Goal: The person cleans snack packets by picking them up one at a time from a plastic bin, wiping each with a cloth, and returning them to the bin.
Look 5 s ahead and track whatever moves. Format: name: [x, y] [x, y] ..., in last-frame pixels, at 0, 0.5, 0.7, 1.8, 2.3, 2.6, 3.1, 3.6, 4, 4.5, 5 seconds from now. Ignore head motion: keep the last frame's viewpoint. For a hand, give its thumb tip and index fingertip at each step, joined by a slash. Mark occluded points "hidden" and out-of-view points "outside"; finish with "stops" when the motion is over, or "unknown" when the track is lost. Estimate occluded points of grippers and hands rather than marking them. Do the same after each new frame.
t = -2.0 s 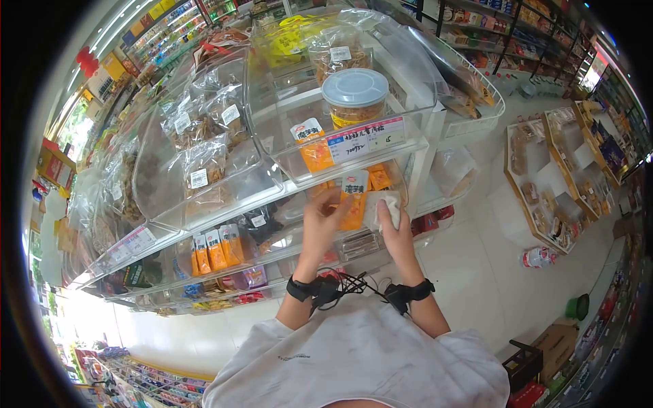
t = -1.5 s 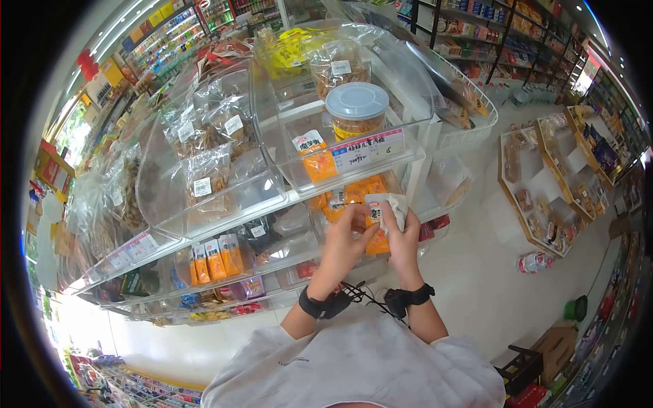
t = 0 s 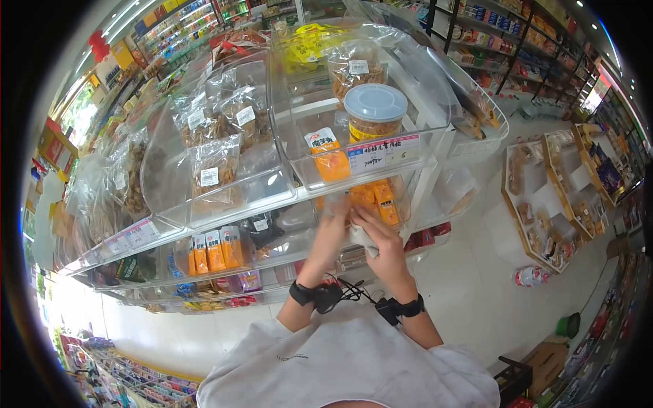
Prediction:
white cloth: [361, 238] [360, 228] [339, 230] [345, 243] [400, 243] [433, 248] [439, 243] [403, 223] [396, 214] [409, 217] [386, 224]
orange and white snack packet: [350, 216] [344, 219] [327, 220] [217, 249] stops
orange and white snack packet: hidden hidden hidden hidden hidden hidden [355, 185] [387, 213] [381, 232] [385, 236] [373, 239]
left hand: [345, 199]/[352, 204] [343, 215]/[346, 214] [314, 215]/[318, 222] [209, 235]/[206, 235] [353, 209]/[359, 197] [383, 192]/[380, 189] [366, 194]/[360, 193] [378, 221]/[377, 220] [376, 243]/[371, 243] [379, 251]/[374, 247] [361, 228]/[360, 226]
right hand: [369, 240]/[358, 213] [347, 233]/[349, 228] [328, 233]/[330, 226] [338, 233]/[342, 226] [401, 233]/[397, 229] [436, 239]/[431, 234] [451, 235]/[442, 231] [407, 214]/[397, 210] [392, 206]/[389, 203] [393, 209]/[394, 209] [375, 223]/[376, 224]

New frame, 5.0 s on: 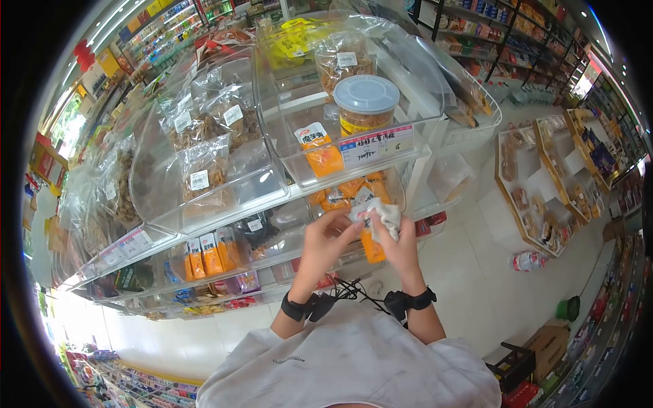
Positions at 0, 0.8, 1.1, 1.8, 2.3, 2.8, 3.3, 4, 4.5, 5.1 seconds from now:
white cloth: [383, 217] [357, 237] [369, 225] [344, 224] [309, 227] [307, 240] [329, 239] [416, 231] [439, 232] [380, 206]
orange and white snack packet: [370, 234] [346, 215] [351, 216] [327, 227] [298, 249] [190, 260] [193, 259] [212, 252] stops
orange and white snack packet: hidden hidden hidden hidden hidden hidden hidden hidden [347, 191] [370, 226]
left hand: [357, 222]/[355, 221] [341, 207]/[348, 224] [344, 219]/[349, 219] [321, 230]/[311, 216] [289, 251]/[291, 245] [198, 254]/[189, 249] [207, 249]/[195, 245] [356, 199]/[352, 186] [367, 194]/[360, 191] [365, 205]/[363, 202]
right hand: [371, 217]/[372, 217] [364, 236]/[353, 214] [357, 231]/[355, 220] [335, 219]/[338, 214] [298, 221]/[300, 215] [297, 231]/[300, 230] [320, 229]/[322, 225] [417, 219]/[414, 215] [442, 221]/[436, 218] [371, 206]/[369, 210]

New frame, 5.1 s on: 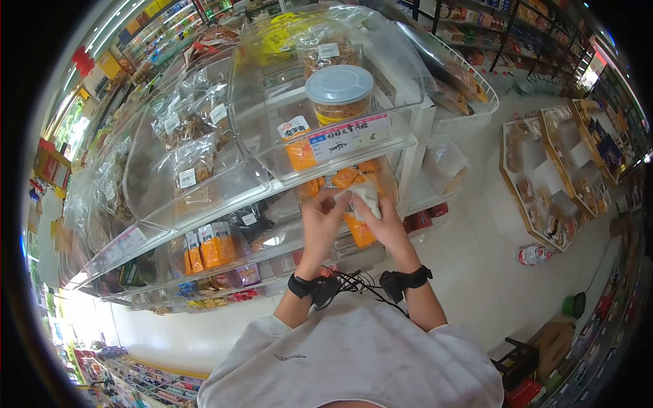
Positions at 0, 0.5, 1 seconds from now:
white cloth: [366, 199] [355, 217] [378, 205]
orange and white snack packet: [356, 219] [336, 211] [336, 199]
left hand: [349, 198]/[349, 194] [326, 189]/[322, 183] [330, 195]/[335, 205]
right hand: [356, 199]/[356, 204] [344, 224]/[349, 212] [363, 207]/[367, 199]

